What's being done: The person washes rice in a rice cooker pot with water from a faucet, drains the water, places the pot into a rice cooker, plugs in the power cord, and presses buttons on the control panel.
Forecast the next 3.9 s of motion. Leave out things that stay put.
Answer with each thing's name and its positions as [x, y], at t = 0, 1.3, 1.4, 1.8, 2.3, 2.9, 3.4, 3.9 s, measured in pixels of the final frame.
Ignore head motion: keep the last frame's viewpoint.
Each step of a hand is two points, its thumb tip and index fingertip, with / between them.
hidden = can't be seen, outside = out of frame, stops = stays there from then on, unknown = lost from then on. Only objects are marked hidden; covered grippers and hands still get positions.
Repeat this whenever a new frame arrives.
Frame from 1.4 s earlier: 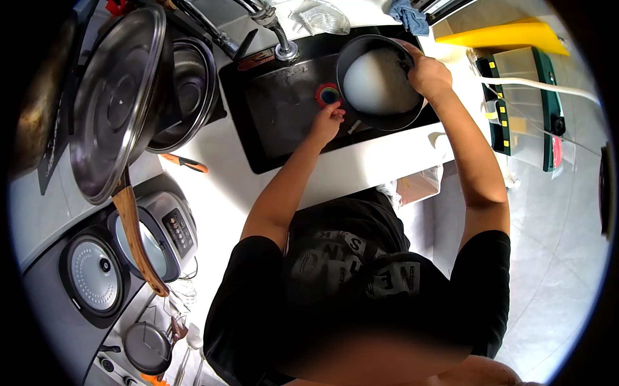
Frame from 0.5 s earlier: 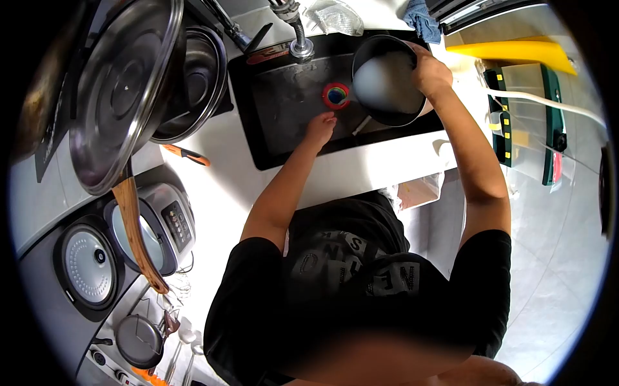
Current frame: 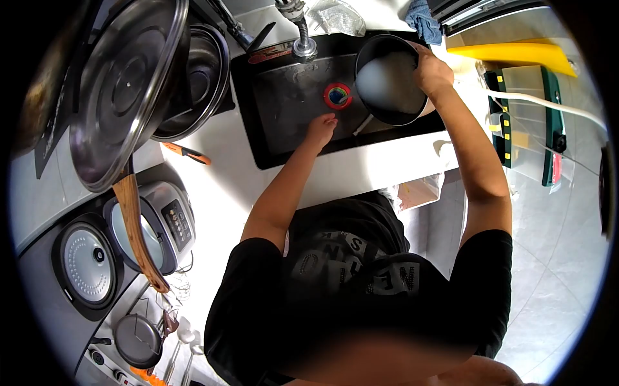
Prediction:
right hand: [423, 64]/[416, 45] [419, 58]/[417, 48] [418, 57]/[416, 49] [415, 54]/[415, 50] [410, 54]/[411, 50] [406, 52]/[407, 55] [402, 52]/[404, 54] [399, 53]/[399, 55]

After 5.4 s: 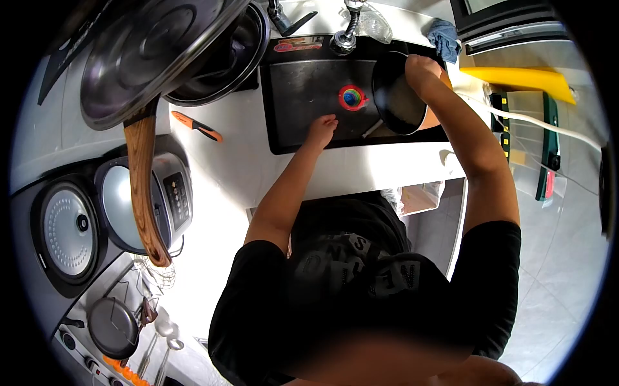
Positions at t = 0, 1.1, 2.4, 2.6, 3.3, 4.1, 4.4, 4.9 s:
dark rice cooker inner pot: [403, 93] [364, 83] [370, 81] [368, 75] [359, 72] [364, 79] [365, 89] [403, 98]
left hand: [336, 121]/[335, 116] [316, 23]/[313, 12] [320, 66]/[321, 61] [318, 64]/[320, 60] [308, 49]/[310, 44] [316, 22]/[311, 13] [323, 19]/[316, 14] [356, 102]/[354, 104]
right hand: [414, 65]/[413, 65] [401, 98]/[399, 94] [402, 105]/[404, 96] [401, 101]/[407, 89] [389, 101]/[390, 91] [395, 105]/[396, 94] [397, 117]/[397, 106] [437, 124]/[443, 108]

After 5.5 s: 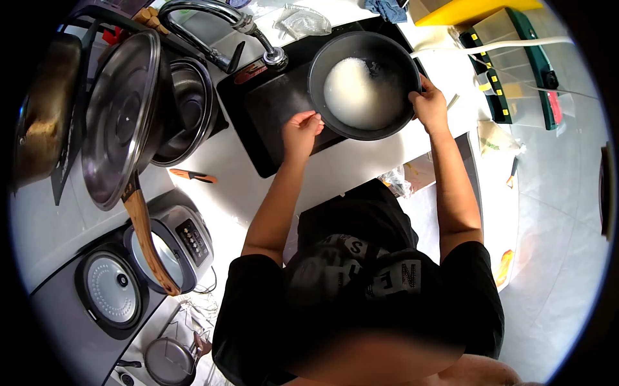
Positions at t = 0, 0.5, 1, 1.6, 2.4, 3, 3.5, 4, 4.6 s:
dark rice cooker inner pot: [364, 86] [362, 91] [345, 97] [342, 111] [345, 114] [346, 118] [355, 96] [353, 83] [360, 78]
left hand: [318, 115]/[317, 113] [317, 118]/[316, 117] [286, 117]/[285, 113] [284, 131]/[282, 127] [287, 142]/[286, 139] [290, 142]/[290, 141] [321, 132]/[321, 137] [328, 122]/[329, 126] [333, 116]/[333, 119]
right hand: [413, 97]/[411, 75] [412, 101]/[411, 79] [395, 118]/[390, 103] [390, 131]/[388, 115] [394, 127]/[391, 108] [395, 132]/[392, 111] [391, 83]/[385, 63] [380, 58]/[374, 57] [391, 56]/[383, 52]

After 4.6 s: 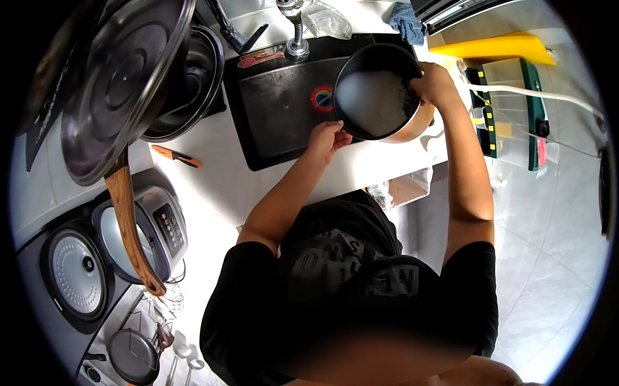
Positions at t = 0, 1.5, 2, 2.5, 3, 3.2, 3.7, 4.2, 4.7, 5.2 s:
dark rice cooker inner pot: [380, 93] [338, 151] [349, 171] [335, 231] [241, 344] [191, 365] [122, 312] [109, 279] [115, 264] [116, 265]
left hand: [341, 122]/[340, 125] [280, 159]/[269, 167] [294, 193]/[283, 203] [290, 264]/[287, 277] [233, 367]/[237, 374] [197, 383]/outside [139, 341]/[144, 344] [123, 310]/[128, 315] [132, 295]/[136, 304] [127, 298]/[135, 304]
right hand: [419, 82]/[410, 75] [386, 174]/[387, 152] [395, 184]/[396, 160] [391, 214]/[382, 192] [275, 319]/[257, 305] [203, 348]/[192, 335] [104, 270]/[91, 251] [93, 233]/[87, 217] [107, 220]/[102, 206] [108, 219]/[104, 203]

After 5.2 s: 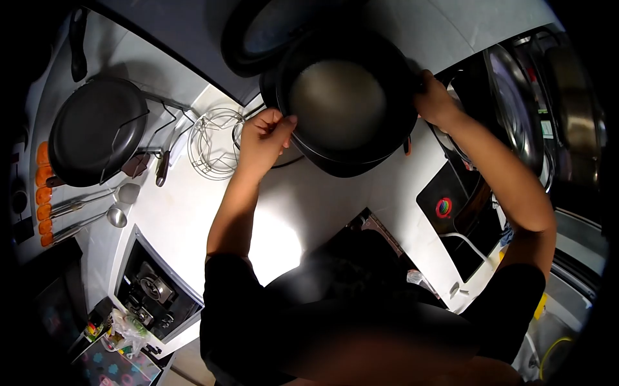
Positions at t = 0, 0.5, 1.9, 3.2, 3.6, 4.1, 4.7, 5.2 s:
dark hinged rice cooker lid: [271, 27] [271, 27] [356, 99] [325, 98] stops
black power cord with plug: [288, 162] [288, 162] [288, 162] [271, 154] [305, 206] [206, 229] [121, 219] [129, 113]
left hand: [292, 117]/[286, 134] [287, 106]/[281, 126] [364, 180]/[367, 171] [303, 186]/[304, 185] [314, 220]/[311, 216] [214, 276]/[198, 252] [85, 265]/[86, 254] [97, 254]/[89, 238]
right hand: [415, 94]/[418, 81] [401, 101]/[398, 92] [431, 249]/[425, 249] [320, 225]/[319, 221] [270, 236]/[273, 207] [207, 282]/[192, 268] [83, 290]/[66, 281] unknown

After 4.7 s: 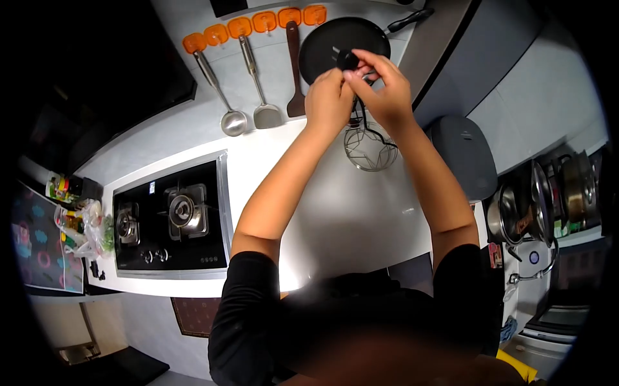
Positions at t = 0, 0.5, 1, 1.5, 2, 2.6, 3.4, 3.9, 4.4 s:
black power cord with plug: [363, 104] [406, 76] [400, 70] [394, 70] [390, 95] stops
left hand: [352, 78]/[351, 78] [365, 89]/[360, 79] [313, 160]/[316, 157] [303, 189]/[307, 188] [313, 218]/[317, 219] [368, 221]/[371, 222] [403, 232]/[399, 231] [405, 265]/[406, 247] [399, 259]/[396, 244]
right hand: [352, 76]/[358, 55] [418, 11]/[426, 9] [412, 4]/outside [404, 1]/[416, 6] [468, 41]/[466, 42] [474, 221]/[480, 215] [466, 227]/[474, 214] [445, 225]/[461, 214] [447, 221]/[462, 209]

